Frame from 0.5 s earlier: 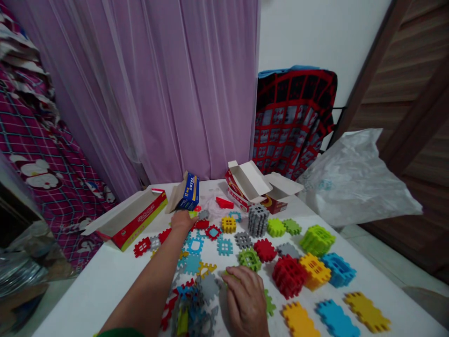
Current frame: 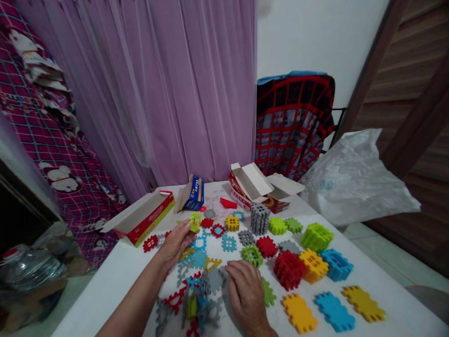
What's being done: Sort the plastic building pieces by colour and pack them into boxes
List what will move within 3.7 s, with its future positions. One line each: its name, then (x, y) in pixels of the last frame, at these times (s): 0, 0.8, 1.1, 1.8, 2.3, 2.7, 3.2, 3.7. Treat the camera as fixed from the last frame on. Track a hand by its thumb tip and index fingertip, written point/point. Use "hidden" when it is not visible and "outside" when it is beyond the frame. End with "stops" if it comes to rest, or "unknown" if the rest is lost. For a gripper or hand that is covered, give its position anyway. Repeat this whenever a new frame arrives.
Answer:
lime green square window piece: (195, 222) (211, 308) (217, 314) (306, 254) (321, 228) stops
left hand: (191, 223)/(194, 222) (203, 316)/(211, 293) (207, 317)/(207, 309) (182, 288)/(185, 277) (155, 295)/(154, 282) (156, 296)/(154, 282) (156, 295)/(155, 281) (159, 292)/(162, 281)
right hand: (235, 276)/(225, 268) (214, 324)/(210, 287) (216, 328)/(218, 295) (299, 260)/(311, 248) (320, 233)/(333, 227) (318, 233)/(330, 227) (322, 234)/(330, 224) (233, 288)/(224, 285)

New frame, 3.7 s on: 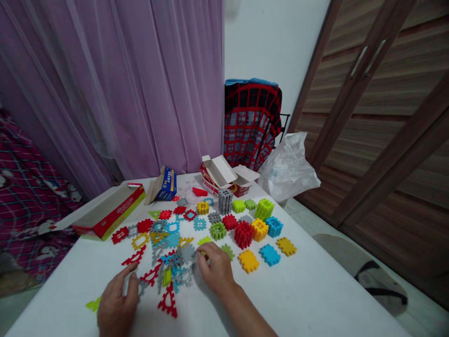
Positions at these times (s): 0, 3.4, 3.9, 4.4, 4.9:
light blue square frame piece: (208, 201) (208, 201) (192, 203) (179, 230) (184, 266)

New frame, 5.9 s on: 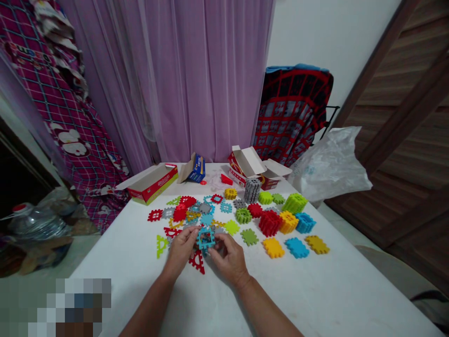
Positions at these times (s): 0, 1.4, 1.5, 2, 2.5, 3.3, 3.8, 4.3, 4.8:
light blue square frame piece: (206, 239) (210, 236) (210, 237) (225, 209) (226, 207) (225, 208) (226, 213) stops
right hand: (211, 248)/(212, 239) (213, 247)/(215, 237) (213, 246)/(216, 236) (225, 213)/(229, 208) (225, 211)/(230, 207) (225, 211)/(226, 212) (228, 217)/(227, 215) stops

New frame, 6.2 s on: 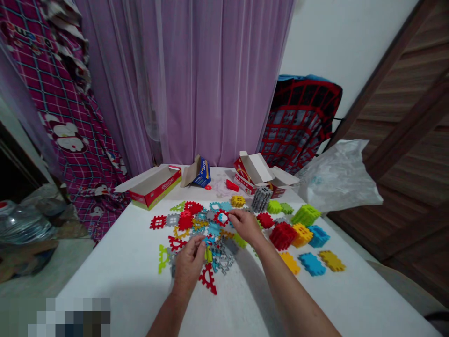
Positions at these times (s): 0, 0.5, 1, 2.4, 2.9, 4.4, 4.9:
red square frame piece: (222, 217) (220, 242) (217, 237) (284, 230) stops
left hand: (206, 242)/(205, 240) (213, 243)/(211, 240) (211, 236)/(209, 238) (164, 232)/(165, 225) (165, 233)/(164, 225) (168, 235)/(169, 228) (165, 234)/(166, 228)
right hand: (229, 215)/(224, 216) (226, 234)/(223, 236) (220, 247)/(219, 230) (285, 233)/(293, 229) (286, 234)/(294, 229) (250, 233)/(248, 227) (197, 215)/(195, 206)

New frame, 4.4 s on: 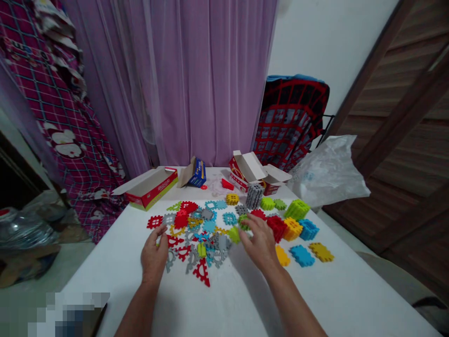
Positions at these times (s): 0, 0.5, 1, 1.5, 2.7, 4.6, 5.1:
red solid square piece: (191, 207) (190, 208) (195, 214) (215, 239) (217, 251) (258, 213) (258, 214)
left hand: (164, 234)/(165, 227) (161, 232)/(162, 227) (162, 233)/(163, 227) (196, 231)/(195, 229) (214, 241)/(208, 252) (172, 232)/(173, 230) (173, 232)/(173, 231)
right hand: (242, 228)/(240, 223) (192, 214)/(190, 205) (196, 212)/(196, 212) (219, 235)/(219, 233) (215, 272)/(211, 241) (261, 212)/(249, 214) (261, 214)/(251, 216)

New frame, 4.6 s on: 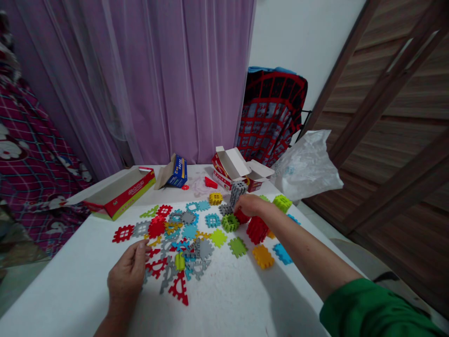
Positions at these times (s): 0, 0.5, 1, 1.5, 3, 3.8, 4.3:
red solid square piece: (156, 227) (156, 227) (156, 227) (156, 227) (176, 241) (243, 206) (242, 210)
left hand: (143, 246)/(146, 243) (144, 246)/(146, 243) (130, 245)/(135, 243) (108, 249)/(118, 246) (167, 242)/(168, 251) (149, 244)/(148, 237) (147, 244)/(146, 236)
right hand: (244, 212)/(233, 214) (245, 214)/(235, 217) (245, 191)/(235, 192) (234, 205)/(226, 208) (180, 253)/(172, 231) (248, 213)/(243, 201) (251, 217)/(242, 206)

